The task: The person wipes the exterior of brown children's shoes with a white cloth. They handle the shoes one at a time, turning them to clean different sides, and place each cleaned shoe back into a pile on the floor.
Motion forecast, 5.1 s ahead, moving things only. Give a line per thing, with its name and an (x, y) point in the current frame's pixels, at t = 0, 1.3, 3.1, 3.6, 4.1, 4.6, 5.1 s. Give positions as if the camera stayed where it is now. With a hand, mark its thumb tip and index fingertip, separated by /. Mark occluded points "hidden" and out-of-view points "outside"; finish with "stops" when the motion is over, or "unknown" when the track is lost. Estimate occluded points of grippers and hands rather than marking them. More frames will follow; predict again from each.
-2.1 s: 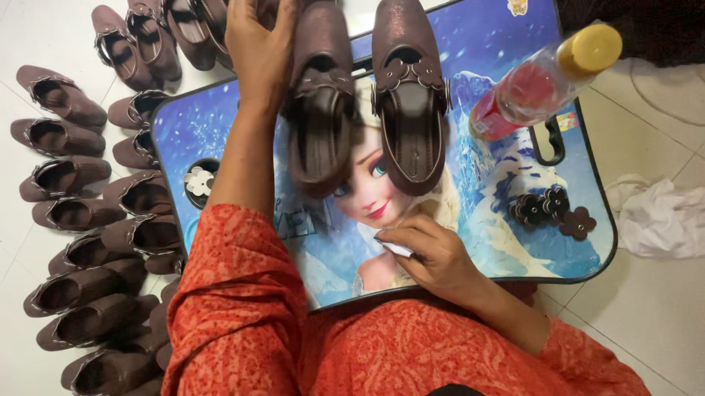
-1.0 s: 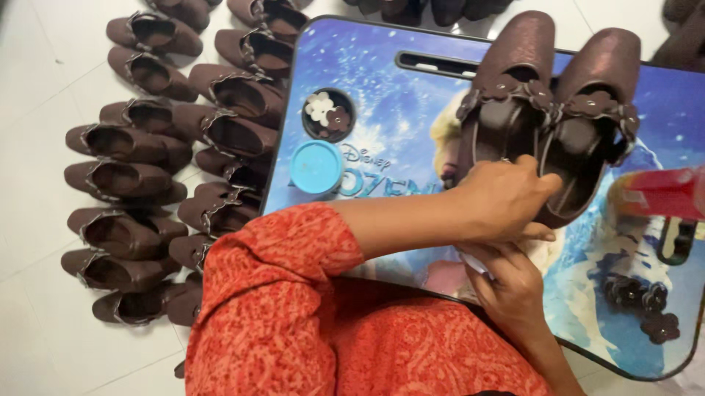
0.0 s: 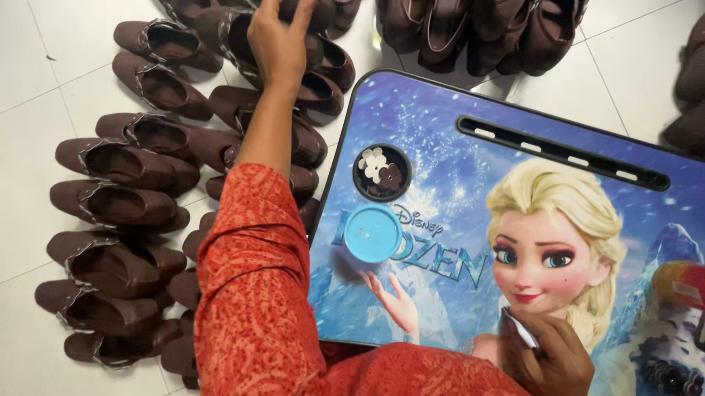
brown child's shoe with flower strap: (248, 42) (301, 49) stops
brown child's shoe with flower strap: (308, 15) (339, 47) stops
brown child's shoe with flower strap: hidden outside (600, 83) (568, 182) (540, 192) stops
brown child's shoe with flower strap: hidden outside (683, 83) (662, 225) (658, 235) (654, 257) (614, 243)
small white wiping cloth: (522, 330) (517, 347) (533, 352) (599, 388) (610, 355) (679, 384) (636, 368)
left hand: outside (493, 61)/outside (631, 130)/(645, 91) (531, 274)/(570, 254) (547, 307)/(580, 253) (650, 312)/(627, 305) (573, 276)/(553, 295)
right hand: (522, 331)/(519, 311) (502, 352)/(508, 329) (523, 356)/(529, 333) (580, 383)/(584, 365) (598, 355)/(604, 335) (655, 367)/(679, 363) (613, 342)/(653, 335)

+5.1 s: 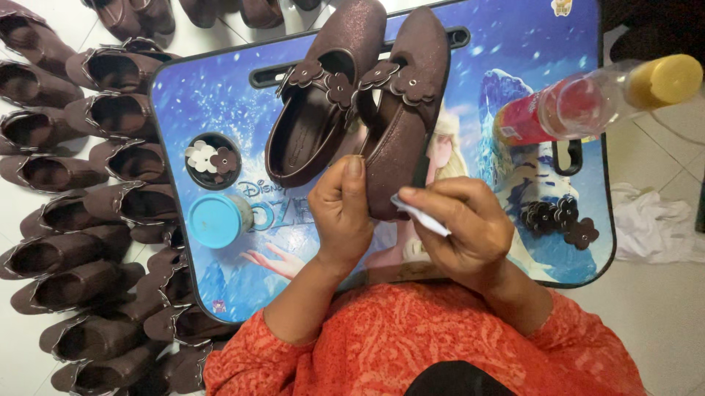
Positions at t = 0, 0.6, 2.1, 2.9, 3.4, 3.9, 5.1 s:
brown child's shoe with flower strap: (403, 110) (374, 173) (376, 169) (371, 165) (374, 164) (378, 172) (393, 201)
small white wiping cloth: (421, 217) (479, 183) (448, 164) (702, 128) (646, 120) hidden hidden
plastic bottle with red label and yellow cap: (589, 103) (589, 103) (589, 103) (589, 103) (571, 112) (576, 178) (514, 140)
left hand: (354, 163)/(365, 185) (360, 260)/(333, 252) (381, 191)/(369, 196) (387, 201)/(364, 202) (387, 212)/(371, 208) (285, 230)/(291, 209) (333, 276)/(343, 242)
right hand: (409, 202)/(410, 183) (456, 179)/(463, 164) (443, 173)/(436, 157) (695, 118)/outside (601, 110)/(662, 70) (536, 137)/(564, 106) (544, 192)/(570, 170)

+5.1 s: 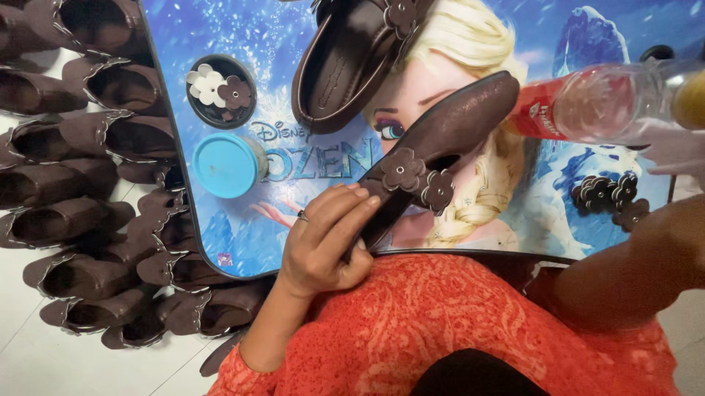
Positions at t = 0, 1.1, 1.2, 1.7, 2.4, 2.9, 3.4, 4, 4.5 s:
brown child's shoe with flower strap: (430, 160) (434, 173) (423, 186) (426, 179) (416, 183) (375, 215) (401, 208) (409, 213) (416, 214)
small white wiping cloth: hidden (460, 243) (490, 226) (431, 214) (472, 159) (520, 219) (439, 185) (406, 158) (388, 153)
left hand: (353, 236)/(371, 201) (380, 243)/(352, 196) (393, 255)/(323, 261) (390, 247)/(337, 253) (360, 226)/(321, 198) (334, 185)/(309, 166) (346, 162)/(344, 139) (345, 166)/(348, 139) (343, 172)/(353, 140)
right hand: (611, 166)/(656, 144) (450, 238)/(463, 227) (468, 215)/(483, 207) (434, 199)/(427, 195) (468, 153)/(465, 142) (515, 208)/(509, 190) (428, 190)/(424, 178) (386, 158)/(391, 145) (372, 154)/(370, 144)

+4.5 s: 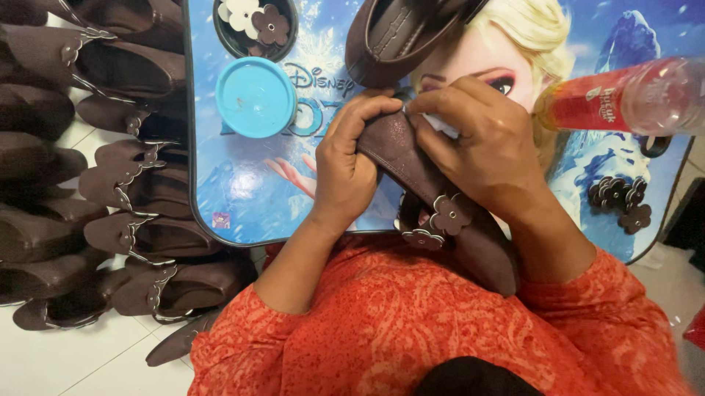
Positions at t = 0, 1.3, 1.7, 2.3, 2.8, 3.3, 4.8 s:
small white wiping cloth: (435, 121) (445, 114) (454, 111) (435, 98) (447, 113) (453, 118) (452, 117)
right hand: (416, 120)/(418, 108) (421, 123)/(427, 113) (429, 109)/(432, 106) (417, 110)/(418, 97) (429, 126)/(436, 118) (437, 133)/(444, 124) (435, 134)/(438, 121)

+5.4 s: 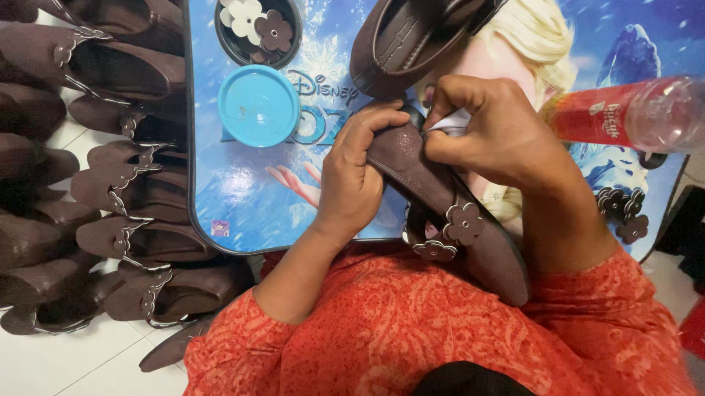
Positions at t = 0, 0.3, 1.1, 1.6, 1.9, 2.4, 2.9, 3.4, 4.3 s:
brown child's shoe with flower strap: (448, 209) (448, 208) (443, 208) (423, 214) (408, 227) (386, 228) (392, 224) (288, 250) (332, 203)
small white wiping cloth: (449, 123) (446, 115) (480, 138) (443, 177) (465, 225) (470, 301) (472, 302) (477, 282) (456, 235)
left hand: (373, 156)/(400, 118) (375, 154)/(402, 116) (369, 156)/(396, 120) (359, 158)/(378, 127) (350, 158)/(362, 136) (344, 164)/(342, 138) (330, 159)/(339, 133) (189, 235)/(210, 184) (426, 226)/(419, 176)
right hand: (434, 137)/(437, 124) (423, 125)/(431, 110) (457, 147)/(459, 137) (439, 188)/(424, 162) (462, 237)/(444, 209) (492, 336)/(468, 299) (464, 304)/(456, 289) (474, 287)/(461, 267) (461, 229)/(453, 209)

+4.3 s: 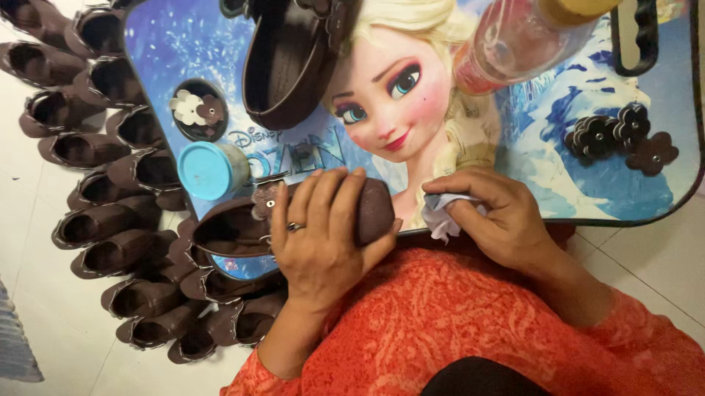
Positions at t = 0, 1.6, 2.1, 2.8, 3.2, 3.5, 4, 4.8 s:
brown child's shoe with flower strap: (295, 218) outside outside (399, 4) stops
small white wiping cloth: (444, 212) (460, 180) (491, 171) (473, 163) (471, 186) (446, 203) (464, 221) (424, 182)
left hand: (392, 214)/(354, 170) outside outside (466, 174)/(460, 150) (444, 189)/(445, 174) (435, 193)/(437, 175) (440, 229)/(444, 213) (415, 177)/(406, 133)
right hand: (449, 204)/(431, 186) (447, 179)/(445, 167) (504, 162)/(489, 148) (492, 170)/(506, 154) (474, 190)/(474, 162) (473, 194)/(462, 184) (448, 222)/(451, 178) (438, 185)/(433, 174)

